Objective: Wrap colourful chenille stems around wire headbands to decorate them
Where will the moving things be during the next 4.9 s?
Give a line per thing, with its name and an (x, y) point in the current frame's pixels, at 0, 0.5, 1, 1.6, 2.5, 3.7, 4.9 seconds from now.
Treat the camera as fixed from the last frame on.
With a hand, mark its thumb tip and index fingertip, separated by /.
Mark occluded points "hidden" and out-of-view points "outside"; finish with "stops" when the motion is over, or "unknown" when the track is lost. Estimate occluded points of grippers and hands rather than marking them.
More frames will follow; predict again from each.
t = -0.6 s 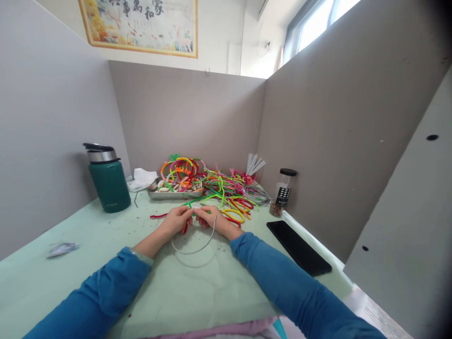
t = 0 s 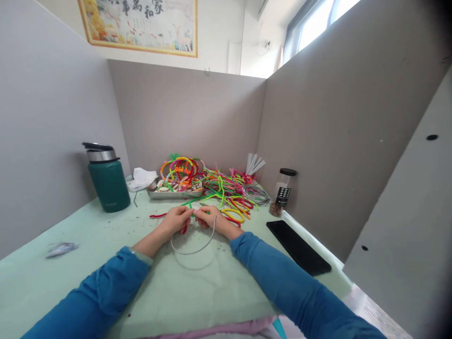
left hand: (196, 209)/(189, 218) (194, 206)/(191, 215) (196, 210)/(194, 211) (197, 215)/(197, 213) (194, 213)/(195, 209) (193, 214)/(196, 216) (194, 214)/(195, 218)

